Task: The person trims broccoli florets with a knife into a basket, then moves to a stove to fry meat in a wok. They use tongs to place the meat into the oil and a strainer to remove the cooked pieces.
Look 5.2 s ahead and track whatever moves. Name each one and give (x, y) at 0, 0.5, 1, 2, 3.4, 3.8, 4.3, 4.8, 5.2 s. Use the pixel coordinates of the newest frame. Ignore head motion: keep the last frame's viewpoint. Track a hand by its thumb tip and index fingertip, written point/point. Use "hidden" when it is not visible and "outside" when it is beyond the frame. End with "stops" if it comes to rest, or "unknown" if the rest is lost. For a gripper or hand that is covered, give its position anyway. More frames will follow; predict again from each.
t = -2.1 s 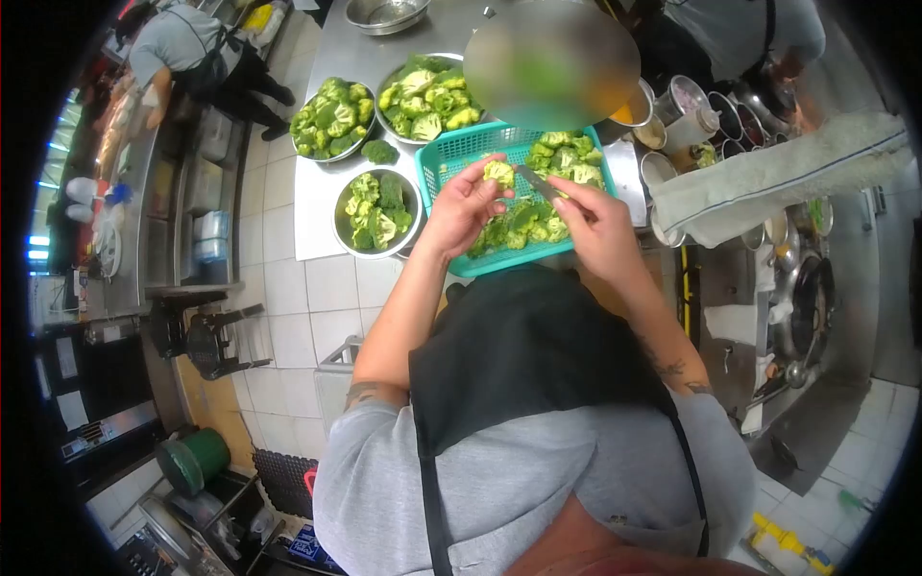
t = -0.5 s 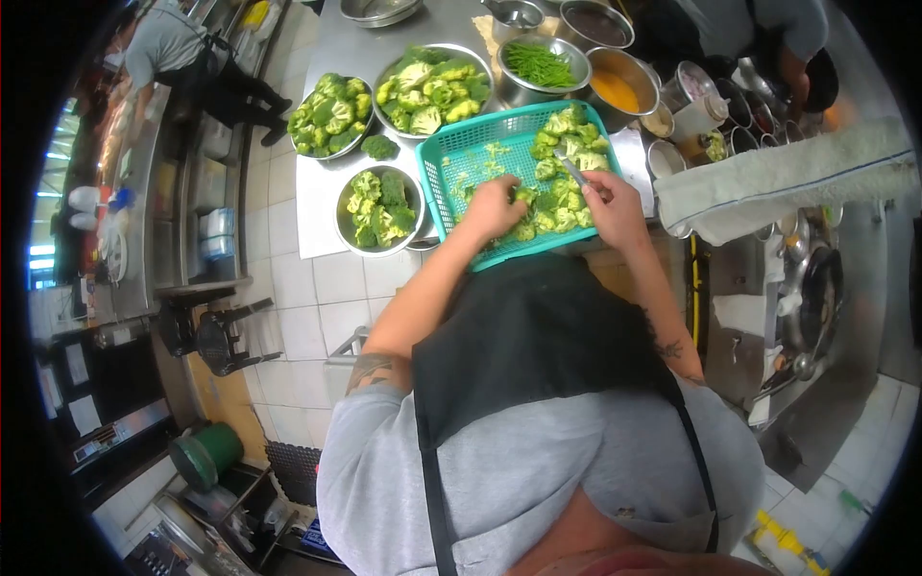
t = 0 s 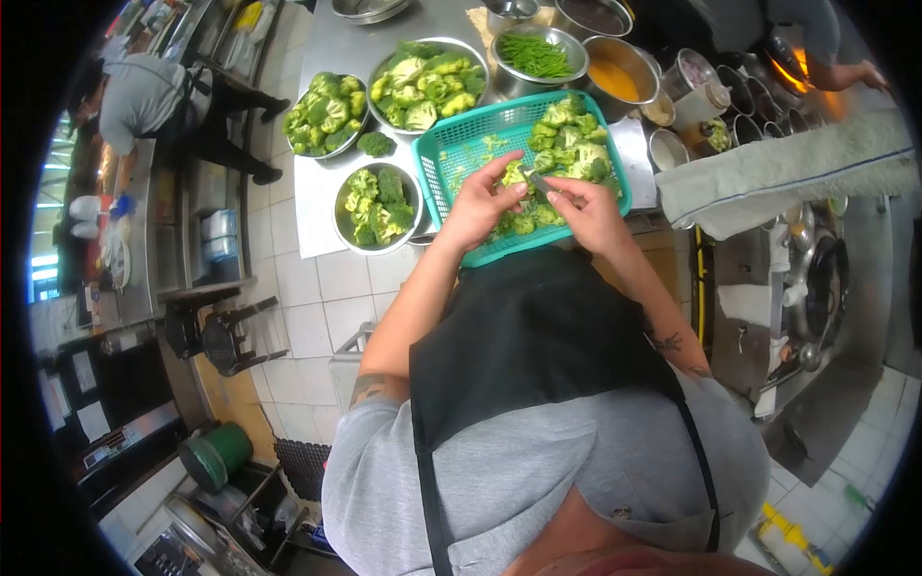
small knife with orange handle: (543, 186) (555, 183) (580, 177) (541, 179) (555, 194) (571, 187) (594, 186) (581, 197) (576, 200)
broccoli floret: (514, 174) (429, 182) hidden hidden hidden hidden hidden hidden hidden
broccoli floret: hidden hidden (502, 219) (517, 177) (456, 176) (342, 206) hidden hidden hidden
left hand: (528, 188)/(522, 154) (440, 196)/(428, 169) (494, 231)/(503, 209) (518, 186)/(515, 160) (468, 190)/(457, 163) (349, 212)/(332, 197) (415, 180)/(397, 157) (555, 213)/(553, 191) (543, 206)/(535, 177)
right hand: (553, 197)/(547, 181) (563, 192)/(557, 180) (584, 188)/(581, 175) (549, 191)/(544, 173) (563, 201)/(557, 185) (580, 198)/(572, 182) (602, 195)/(597, 181) (590, 207)/(584, 196) (586, 207)/(574, 191)

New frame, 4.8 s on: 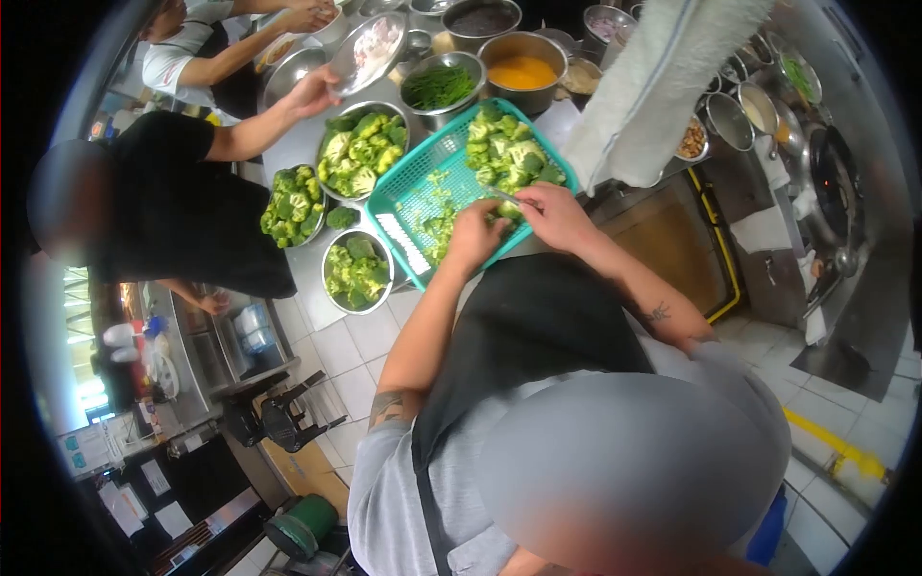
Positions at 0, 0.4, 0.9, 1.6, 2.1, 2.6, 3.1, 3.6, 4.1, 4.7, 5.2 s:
small knife with orange handle: (514, 200) (509, 205) (517, 203) (513, 209) (550, 171) (508, 208) (487, 206) (473, 213) (495, 192) (504, 184) (457, 206)
broccoli floret: (506, 212) (476, 211) (499, 211) (470, 210) hidden hidden hidden hidden hidden hidden hidden
broccoli floret: hidden hidden hidden hidden (515, 172) (487, 214) (466, 221) (463, 221) (417, 231) hidden hidden
left hand: (505, 222)/(497, 203) (477, 224)/(464, 200) (509, 217)/(500, 185) (476, 211)/(470, 194) (526, 184)/(506, 168) (501, 220)/(487, 195) (458, 234)/(456, 205) (448, 221)/(461, 200) (417, 234)/(415, 220) (322, 280)/(304, 281) (263, 203)/(253, 200)
right hand: (525, 207)/(519, 197) (519, 209)/(505, 197) (536, 206)/(522, 195) (526, 213)/(511, 206) (556, 181)/(558, 166) (526, 208)/(511, 200) (497, 208)/(483, 199) (493, 213)/(480, 204) (503, 189)/(500, 182) (523, 192)/(507, 183) (479, 205)/(464, 195)

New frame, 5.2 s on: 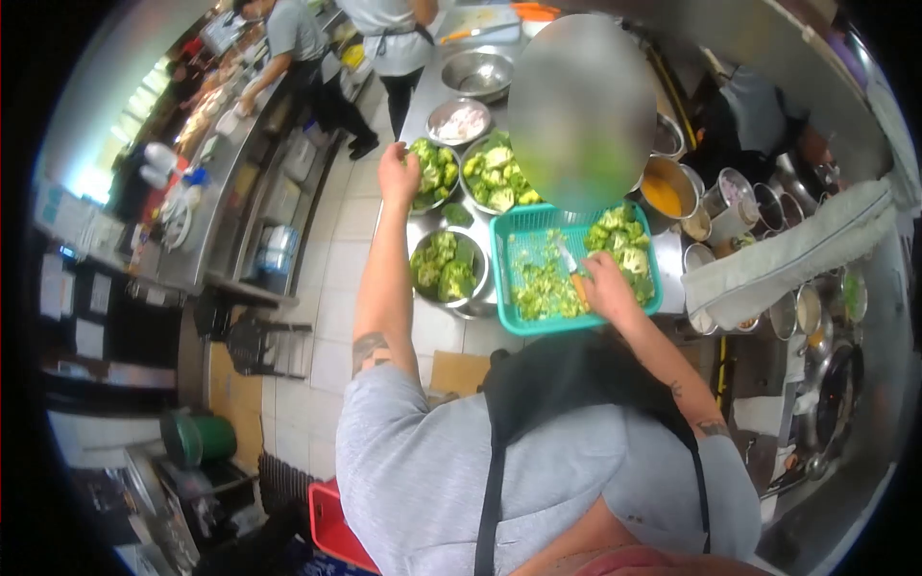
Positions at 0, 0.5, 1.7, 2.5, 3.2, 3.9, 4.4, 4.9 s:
small shallow steel bowl: (458, 121) (458, 123) (608, 267) (821, 358) (828, 390) (855, 375) (855, 372) (862, 365)
long metal tongs: hidden hidden hidden (810, 480) (810, 480) (819, 474) (865, 417) (879, 418)
flour-coated strip of meat: hidden hidden hidden (810, 346) (833, 388) (871, 377) (895, 388) hidden
flour-coated strip of meat: hidden hidden hidden (826, 368) (835, 398) (863, 378) (866, 373) (868, 368)
flour-coated strip of meat: hidden hidden hidden (820, 372) (829, 399) (855, 386) (854, 381) (862, 375)
left hand: (412, 153)/(403, 145) (437, 125)/(423, 127) (603, 292)/(596, 301) (827, 348)/(830, 342) (833, 384)/(834, 381) (854, 378)/(855, 373) (853, 372)/(855, 368) (860, 366)/(861, 362)
right hand: (590, 279)/(582, 264) (685, 386)/(690, 379) (829, 450)/(837, 451) (843, 410)/(841, 410) (818, 455)/(815, 458) (807, 481)/(806, 488) (861, 448)/(865, 443) (874, 446)/(877, 443)

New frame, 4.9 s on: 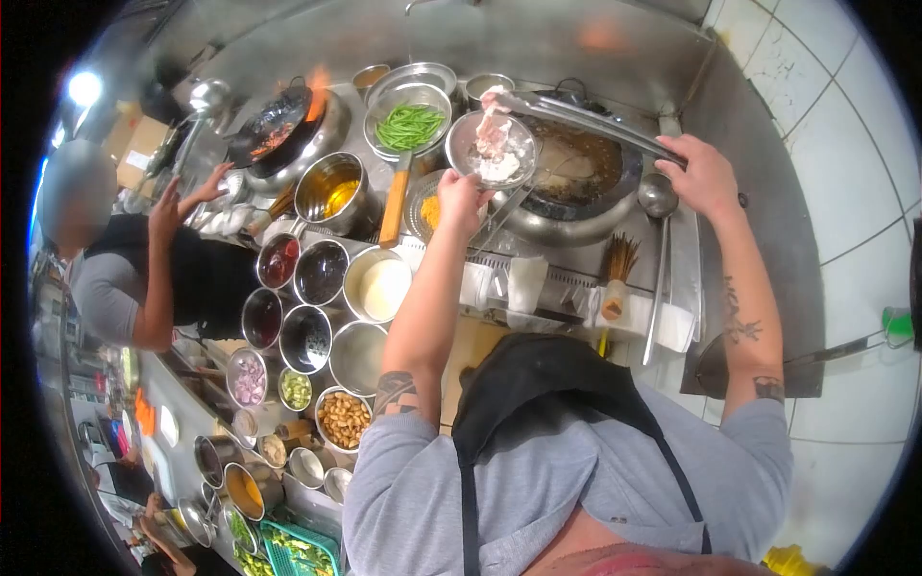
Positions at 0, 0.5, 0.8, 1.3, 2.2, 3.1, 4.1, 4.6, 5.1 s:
small shallow steel bowl: (491, 150) (487, 168) (478, 183) (491, 185) (498, 181) (486, 174) (522, 148) (542, 138) (529, 149)
long metal tongs: (605, 130) (634, 102) (611, 131) (627, 111) (608, 147) (579, 144) (654, 94) (664, 106) (685, 93)
flour-coated strip of meat: (491, 120) (539, 93) (566, 130) (609, 159) stops
flour-coated strip of meat: (493, 148) (495, 159) (484, 173) (493, 175) (502, 180) (451, 160) (535, 90) (547, 100) (577, 79)
flour-coated strip of meat: (500, 168) (498, 182) (495, 198) (505, 201) (508, 200) (501, 186) (538, 157) (556, 153) (543, 159)
left hand: (479, 175)/(473, 171) (474, 190)/(468, 186) (464, 211)/(455, 214) (476, 208)/(469, 206) (483, 202)/(478, 200) (472, 198)/(468, 195) (511, 168)/(505, 163) (531, 158)/(524, 155) (515, 166)/(509, 164)
right hand: (664, 163)/(663, 141) (673, 129)/(673, 116) (641, 141)/(646, 134) (650, 136)/(663, 124) (663, 158)/(647, 132) (656, 163)/(648, 140) (716, 142)/(716, 120) (720, 152)/(722, 133) (738, 142)/(743, 126)

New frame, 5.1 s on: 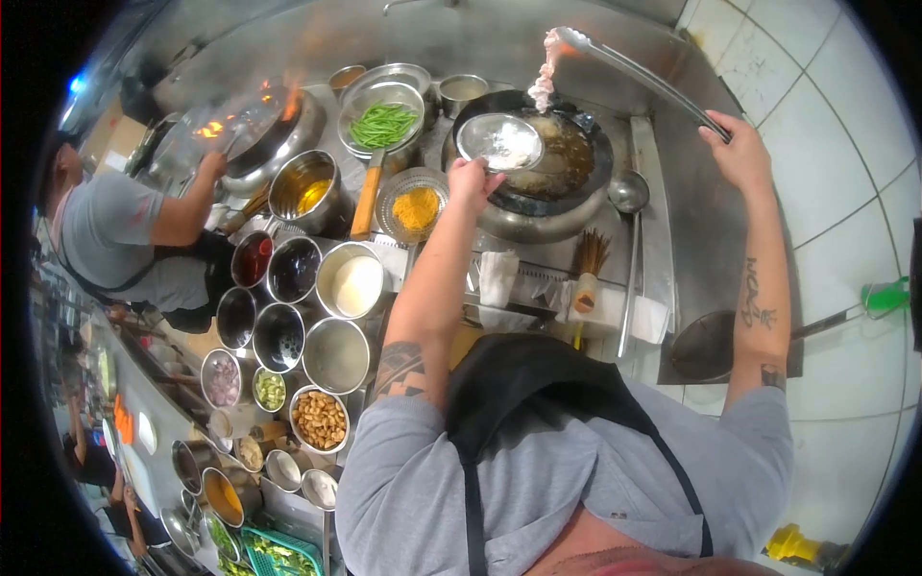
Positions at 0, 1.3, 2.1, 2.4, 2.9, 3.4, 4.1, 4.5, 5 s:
small shallow steel bowl: (500, 143) (462, 237) (467, 174) (461, 153) (468, 140) (479, 146) (461, 185) (437, 391) outside
long metal tongs: (653, 85) (618, 130) (583, 119) (578, 91) (577, 93) (573, 123) (630, 200) hidden hidden
flour-coated strip of meat: (546, 71) (556, 132) (556, 132) (556, 132) (556, 132) (556, 132) (556, 132) hidden hidden
flour-coated strip of meat: (513, 153) (476, 255) (485, 149) (496, 107) (529, 118) (529, 118) (529, 118) hidden hidden
left hand: (486, 160)/(480, 158) (443, 270)/(434, 272) (451, 192)/(441, 194) (448, 166)/(440, 166) (457, 149)/(449, 150) (471, 151)/(463, 152) (443, 216)/(435, 221) (422, 434)/(417, 437) outside
right hand: (705, 129)/(710, 114) (647, 149)/(652, 145) (634, 127)/(627, 110) (623, 100)/(620, 86) (607, 111)/(611, 104) (612, 136)/(607, 119) (625, 242)/(637, 233) (604, 286)/(614, 287) (461, 438)/(450, 428)

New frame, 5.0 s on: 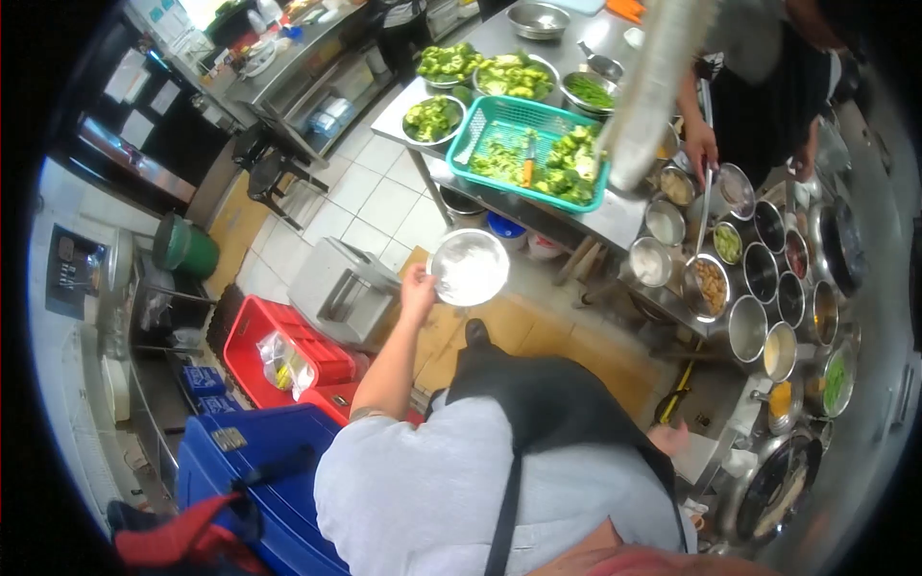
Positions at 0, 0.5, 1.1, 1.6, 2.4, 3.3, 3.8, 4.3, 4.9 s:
small knife with orange handle: (529, 158) (529, 158) (526, 153) (582, 146) (563, 170) (538, 158) (565, 167) (556, 160) (553, 148)
small shallow steel bowl: (470, 268) (342, 159) (488, 41) (535, 45) stops
broccoli floret: hidden hidden hidden hidden hidden hidden hidden (569, 146) (528, 81)
left hand: (434, 278)/(428, 269) (326, 177)/(316, 181) (455, 29)/(450, 25) (517, 30)/(515, 26) (524, 138)/(535, 127) (520, 137)/(531, 131) (564, 153)/(565, 140) (568, 151)/(564, 139) (523, 68)/(537, 78)
right hand: (671, 428)/(683, 421) (531, 168)/(535, 160) (524, 161)/(537, 160) (567, 166)/(581, 162) (555, 173)/(564, 167) (539, 165)/(543, 158) (564, 172)/(571, 186) (554, 160)/(559, 176) (550, 150)/(552, 153)

